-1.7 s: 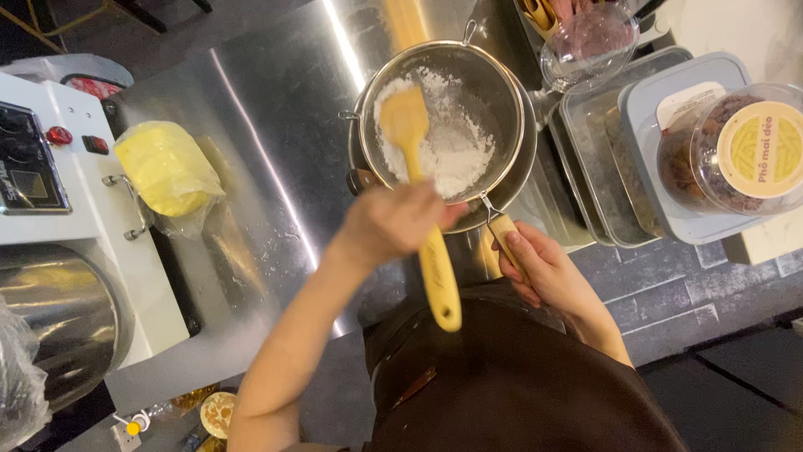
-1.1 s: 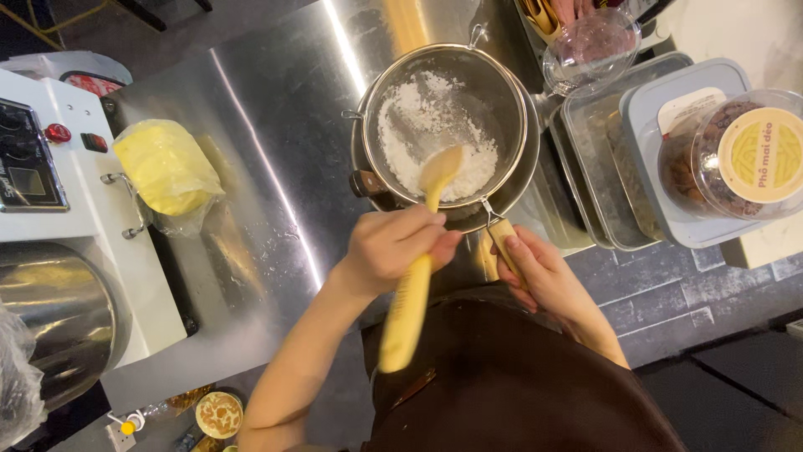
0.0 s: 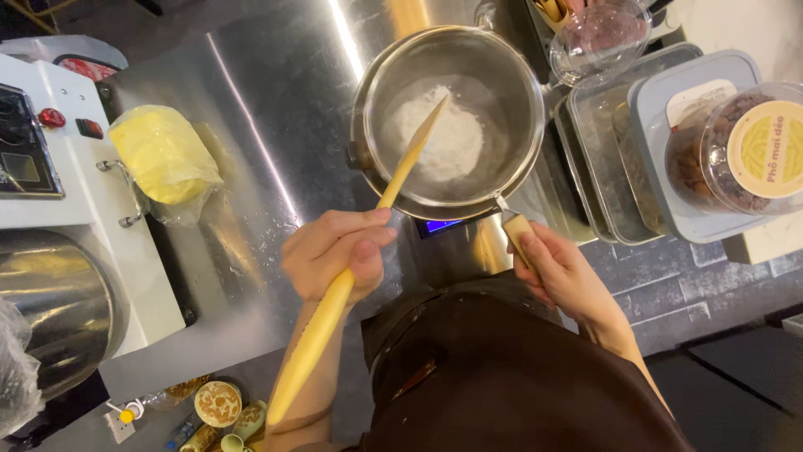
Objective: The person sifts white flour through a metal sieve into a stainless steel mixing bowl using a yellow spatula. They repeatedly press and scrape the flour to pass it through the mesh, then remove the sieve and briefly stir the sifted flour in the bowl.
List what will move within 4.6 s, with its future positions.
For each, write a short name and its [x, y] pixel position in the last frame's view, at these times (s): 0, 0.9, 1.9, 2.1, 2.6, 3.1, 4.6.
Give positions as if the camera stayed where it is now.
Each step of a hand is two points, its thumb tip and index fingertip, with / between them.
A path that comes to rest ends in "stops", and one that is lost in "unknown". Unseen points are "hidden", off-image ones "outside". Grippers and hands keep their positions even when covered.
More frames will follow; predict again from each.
yellow silicone spatula: [359, 247] [444, 246] [332, 90] [320, 63] [348, 83] [330, 174] [341, 186]
metal mesh sieve with wooden handle: [454, 122] [460, 116] [471, 99] [472, 101] [468, 104] [447, 127] [461, 115]
left hand: [378, 240]/[386, 232] [477, 245]/[461, 228] [326, 35]/[357, 85] [313, 10]/[345, 67] [340, 25]/[363, 86] [366, 130]/[382, 146] [351, 157]/[376, 173]

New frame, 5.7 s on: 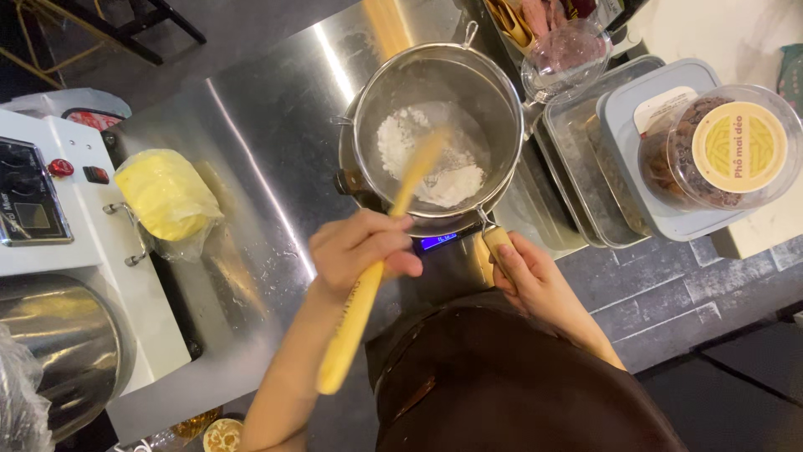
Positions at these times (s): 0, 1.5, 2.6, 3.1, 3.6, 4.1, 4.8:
yellow silicone spatula: [379, 257] [294, 168] [413, 236] [450, 274] [305, 167] [297, 147] [268, 210]
left hand: [428, 267]/[404, 239] [273, 135]/[315, 166] [455, 241]/[423, 240] [487, 257]/[447, 268] [268, 124]/[309, 164] [275, 102]/[311, 148] [259, 166]/[310, 206]

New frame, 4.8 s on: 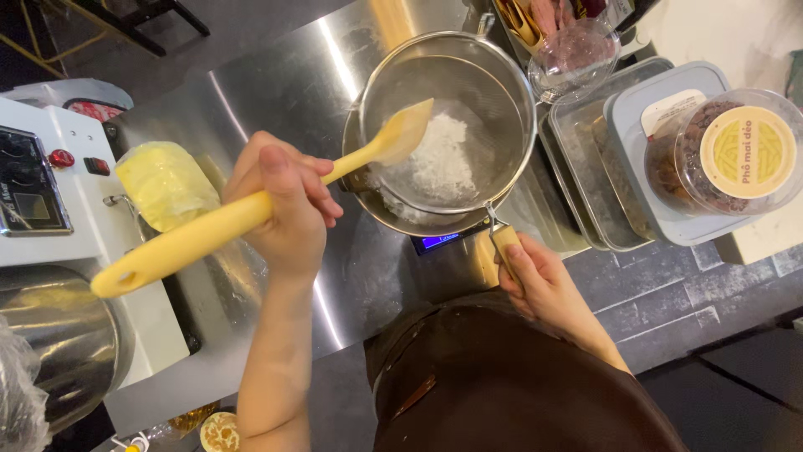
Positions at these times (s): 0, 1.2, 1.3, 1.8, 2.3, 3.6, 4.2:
yellow silicone spatula: [276, 201] [333, 239] [302, 195] [322, 186] [289, 176] [422, 278] [285, 165]
left hand: [269, 156]/[318, 198] [361, 205]/[376, 221] [274, 161]/[321, 195] [284, 145]/[326, 183] [288, 138]/[323, 175] [463, 264]/[438, 251] [265, 128]/[301, 165]

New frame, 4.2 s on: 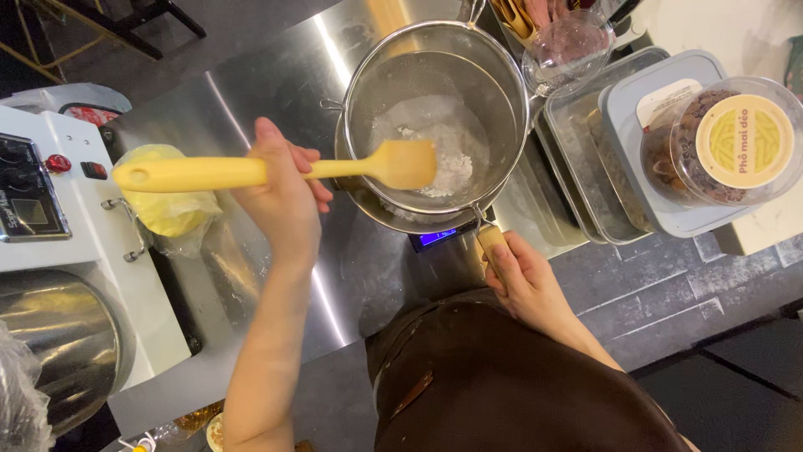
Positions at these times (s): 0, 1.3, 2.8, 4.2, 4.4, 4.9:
yellow silicone spatula: [279, 171] [338, 251] [257, 160] [436, 283] [392, 234] [412, 249]
left hand: [258, 134]/[296, 170] [397, 254]/[375, 230] [237, 118]/[284, 163] [479, 293]/[431, 284] [443, 247]/[403, 233] [458, 264]/[428, 238]

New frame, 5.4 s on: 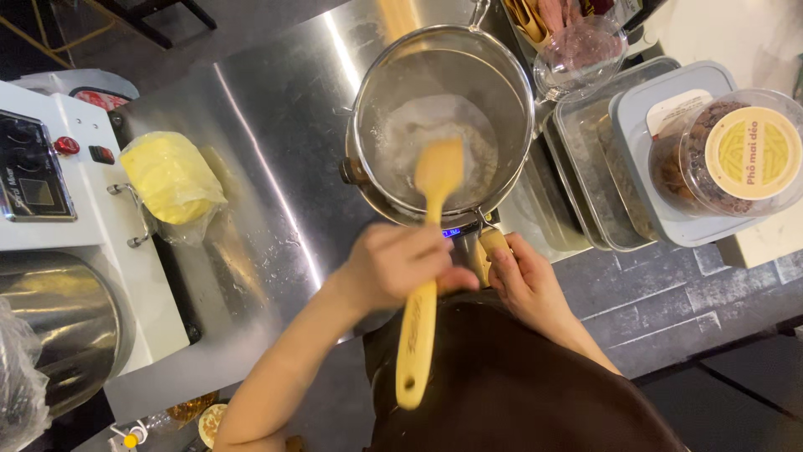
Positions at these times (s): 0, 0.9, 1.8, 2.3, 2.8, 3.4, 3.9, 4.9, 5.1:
yellow silicone spatula: [427, 270] [282, 171] [264, 94] [431, 289] [397, 241] [422, 272] [294, 170] [369, 266] [390, 268]
metal mesh sieve with wooden handle: [444, 122] [459, 108] [452, 112] [454, 120] [454, 110] [454, 112] [455, 110] [459, 103] [453, 103]
left hand: [470, 283]/[431, 262] [247, 134]/[296, 171] [273, 53]/[301, 102] [474, 296]/[435, 270] [455, 256]/[418, 239] [464, 275]/[431, 262] [262, 131]/[302, 166] [421, 266]/[400, 261] [436, 278]/[405, 256]

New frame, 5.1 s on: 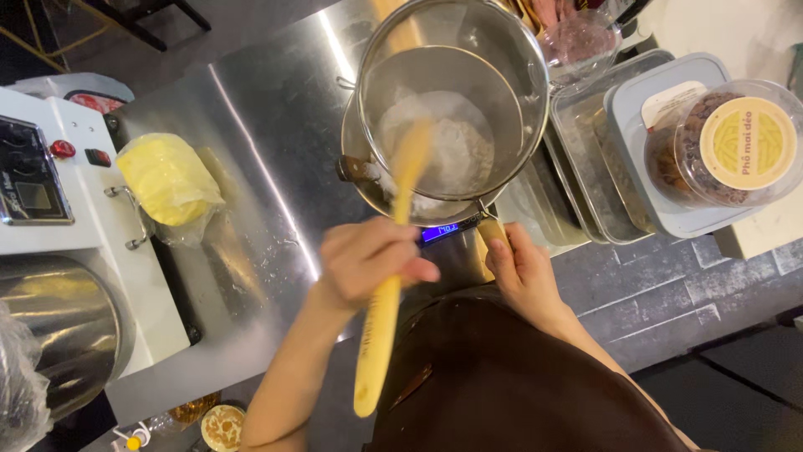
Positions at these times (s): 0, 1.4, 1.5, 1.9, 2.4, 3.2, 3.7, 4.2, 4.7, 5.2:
yellow silicone spatula: [391, 264] [328, 275] [306, 288] [202, 370] [224, 351] [238, 304] [296, 386] [238, 345] [327, 294] [319, 309]
metal mesh sieve with wooden handle: [453, 99] [487, 92] [493, 83] [441, 124] [443, 120] [560, 65] [350, 265] [436, 83] [457, 76] [490, 6]
left hand: [437, 273]/[406, 252] [199, 426]/[258, 368] [179, 438]/[231, 403] [134, 443]/[184, 426] [119, 416]/[172, 426] [246, 357]/[253, 336] [314, 409]/[308, 393] [299, 398]/[265, 391] [337, 356]/[316, 335] [337, 371]/[303, 343]
right hand: [494, 241]/[495, 245] [532, 245]/[523, 233] [538, 245]/[542, 211] [514, 237]/[515, 202] [519, 237]/[521, 204] [532, 240]/[506, 239] [459, 332]/[479, 314] [510, 191]/[531, 166] [516, 168]/[535, 143] [511, 95]/[522, 75]

